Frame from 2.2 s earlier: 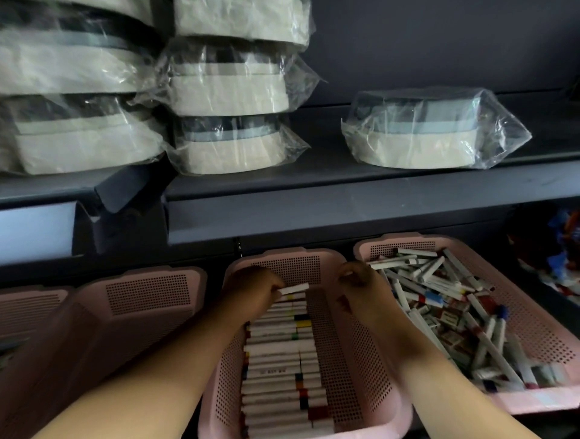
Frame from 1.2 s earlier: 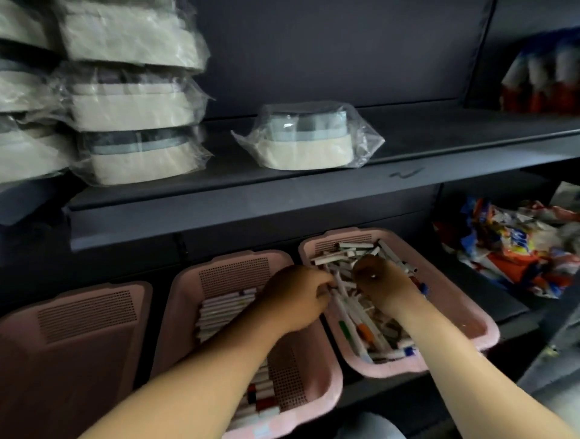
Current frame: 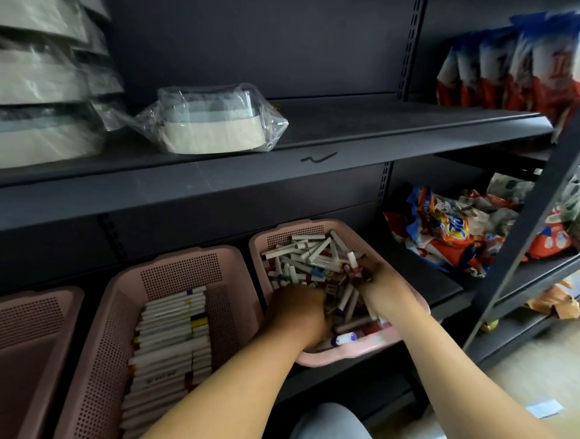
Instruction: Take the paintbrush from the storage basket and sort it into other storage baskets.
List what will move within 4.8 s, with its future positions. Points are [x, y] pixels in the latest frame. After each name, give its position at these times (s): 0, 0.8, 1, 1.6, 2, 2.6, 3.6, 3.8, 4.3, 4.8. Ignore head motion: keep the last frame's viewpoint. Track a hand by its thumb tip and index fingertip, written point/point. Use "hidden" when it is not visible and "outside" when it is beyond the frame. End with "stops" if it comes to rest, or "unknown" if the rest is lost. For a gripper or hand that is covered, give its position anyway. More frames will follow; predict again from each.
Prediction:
white marker with green tip: hidden [255, 268] [189, 272] [178, 294] [185, 299] hidden hidden hidden hidden hidden
white marker with blue cap: hidden [289, 289] [239, 291] [223, 300] [223, 300] [209, 303] [179, 322] hidden hidden hidden
white marker with pink band: [356, 270] [293, 253] [238, 257] [222, 265] [221, 265] [211, 268] [210, 269] [211, 269] [192, 294] [177, 340]
left hand: [326, 310]/[321, 307] [255, 267]/[260, 260] [189, 264]/[191, 266] [168, 297]/[168, 298] [165, 309]/[177, 304] [214, 294]/[217, 291] [168, 324]/[184, 311] [185, 312]/[193, 303] [191, 301]/[192, 304] [165, 336]/[176, 327]
right hand: [351, 270]/[352, 268] [291, 257]/[284, 261] [244, 265]/[237, 271] [229, 272]/[220, 279] [226, 270]/[218, 274] [215, 276]/[206, 280] [212, 273]/[205, 279] [213, 274]/[210, 289] [208, 273]/[202, 279] [220, 276]/[213, 277]

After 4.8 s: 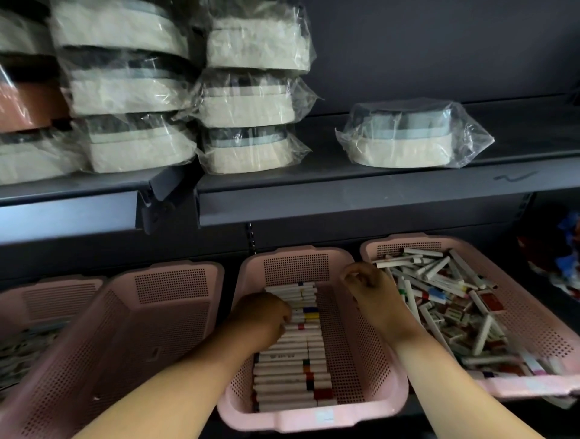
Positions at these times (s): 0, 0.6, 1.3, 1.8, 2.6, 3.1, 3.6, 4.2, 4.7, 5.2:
white marker: hidden hidden hidden hidden [386, 276] [298, 308] [297, 323] hidden hidden hidden
white marker with brown tip: hidden hidden hidden [482, 289] [442, 273] [343, 280] [339, 288] [320, 293] [310, 314] [306, 326]
white marker with mint green band: hidden hidden hidden [495, 327] [446, 299] [349, 303] [346, 310] [327, 314] [339, 314] [337, 307]
left hand: [287, 321]/[293, 314] [415, 313]/[416, 311] [455, 341]/[447, 326] [465, 347]/[456, 331] [382, 263]/[388, 266] [295, 309]/[302, 304] [289, 320]/[302, 319] [320, 284]/[329, 287] [298, 318]/[294, 312] [294, 327]/[292, 332]
right hand: [345, 277]/[339, 277] [431, 282]/[424, 283] [476, 324]/[485, 320] [478, 303]/[484, 298] [439, 272]/[433, 272] [345, 282]/[344, 287] [336, 287]/[331, 290] [319, 291]/[317, 299] [326, 291]/[321, 294] [331, 282]/[333, 297]

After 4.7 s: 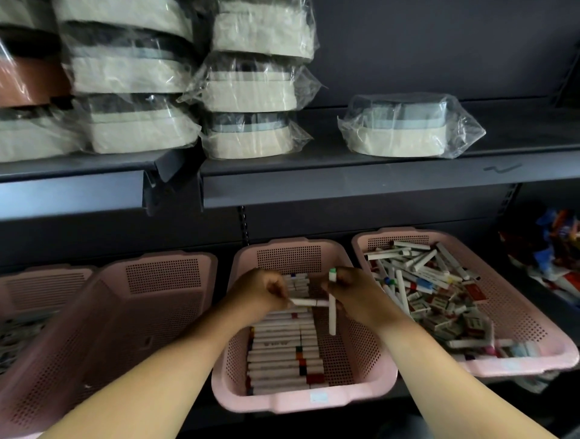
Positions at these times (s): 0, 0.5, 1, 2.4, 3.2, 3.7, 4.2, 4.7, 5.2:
white marker with brown tip: [304, 302] [299, 315] hidden hidden hidden hidden hidden hidden hidden
white marker with mint green band: [333, 302] [330, 295] [319, 290] hidden hidden hidden hidden hidden hidden
white marker with orange band: hidden hidden hidden [415, 327] hidden hidden hidden hidden [428, 328]
left hand: [292, 307]/[288, 301] [288, 316]/[286, 320] [314, 305]/[313, 302] [329, 301]/[326, 311] [460, 347]/[452, 339] [432, 329]/[448, 329] [410, 323]/[406, 307] [410, 316]/[407, 306] [415, 319]/[410, 295]
right hand: [320, 280]/[315, 283] [325, 271]/[327, 286] [316, 282]/[321, 281] [401, 277]/[393, 285] [480, 335]/[475, 345] [457, 331]/[452, 325] [474, 302]/[463, 289] [468, 300]/[459, 288] [472, 298]/[470, 295]

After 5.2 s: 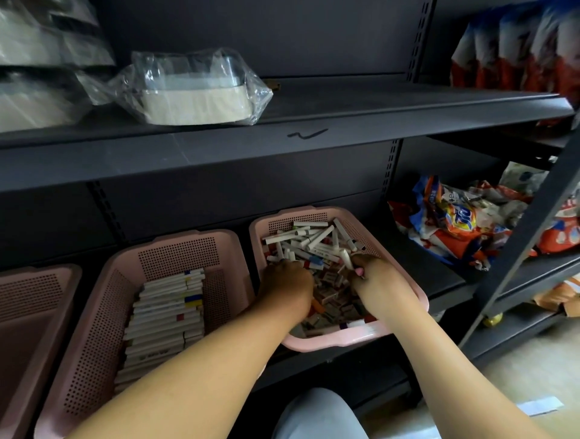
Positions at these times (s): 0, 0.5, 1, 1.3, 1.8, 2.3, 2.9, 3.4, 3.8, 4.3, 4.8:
white marker with orange band: [314, 303] [294, 254] [184, 278] [178, 284] stops
white marker: [347, 260] [339, 248] [243, 246] [231, 242] [168, 251] [179, 268] hidden hidden hidden hidden hidden
white marker with pink cap: [359, 271] [354, 262] [259, 257] [246, 252] [185, 258] [202, 249] [200, 250] [186, 257] [180, 239] [189, 270] [181, 273]
left hand: [302, 296]/[300, 274] [287, 261]/[289, 252] [177, 277]/[178, 280] [167, 280]/[170, 288] [176, 256]/[185, 237] [163, 270]/[162, 278] [196, 261]/[203, 263] [185, 260]/[182, 272] [179, 245]/[185, 231] [177, 267]/[181, 269] [167, 285]/[169, 286]
right hand: [348, 267]/[347, 265] [336, 259]/[331, 255] [246, 258]/[243, 268] [238, 251]/[237, 262] [168, 266]/[172, 269] [191, 251]/[189, 255] [204, 241]/[197, 244] [194, 245]/[194, 251] [188, 262]/[185, 264] [206, 261]/[203, 266] [211, 259]/[207, 265]

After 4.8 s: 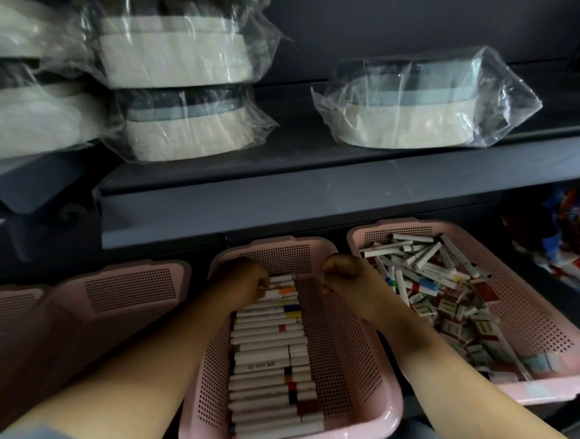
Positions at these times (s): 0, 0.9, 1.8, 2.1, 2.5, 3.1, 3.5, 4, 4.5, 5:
small eraser in printed sleeve: hidden hidden hidden hidden hidden hidden [454, 333] [393, 283] [145, 309] [124, 326]
small red eraser: hidden hidden hidden hidden hidden hidden hidden [421, 265] [196, 291] [138, 307]
small eraser in printed sleeve: hidden hidden hidden hidden hidden hidden hidden [427, 280] [210, 300] [151, 315]
left hand: [265, 291]/[266, 292] [396, 307]/[399, 305] [451, 351]/[459, 330] [456, 344]/[455, 336] [450, 346]/[459, 327] [446, 344]/[459, 330] [444, 338]/[467, 320] [402, 292]/[413, 272] [159, 315]/[156, 312] [128, 323]/[140, 316]
right hand: [323, 275]/[319, 281] [418, 280]/[411, 281] [483, 336]/[478, 329] [473, 327]/[473, 318] [473, 329]/[469, 312] [462, 322]/[464, 308] [477, 324]/[467, 301] [412, 288]/[414, 262] [207, 313]/[188, 287] [142, 322]/[129, 299]

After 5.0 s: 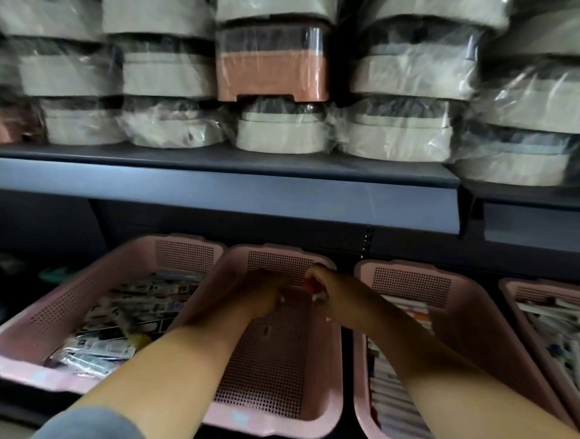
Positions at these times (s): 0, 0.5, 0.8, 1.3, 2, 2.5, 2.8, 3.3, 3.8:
small eraser in printed sleeve: [280, 297] [264, 300] [260, 290] hidden hidden hidden hidden hidden hidden
small red eraser: [311, 285] [308, 285] [307, 285] [288, 281] [255, 324] [255, 309] [258, 296] stops
small eraser in printed sleeve: [320, 296] [316, 296] [315, 295] [298, 291] [312, 302] [316, 300] stops
left hand: [285, 295]/[292, 293] [266, 289]/[269, 294] [264, 262]/[272, 263] [281, 292]/[290, 277] [256, 325]/[259, 325] [254, 294]/[255, 301] [253, 275]/[263, 276] [260, 271]/[270, 269] [259, 281]/[266, 272]
right hand: [313, 299]/[304, 276] [310, 300]/[304, 284] [311, 300]/[305, 286] [291, 295]/[276, 267] [305, 310]/[291, 288] [308, 308]/[299, 291] stops

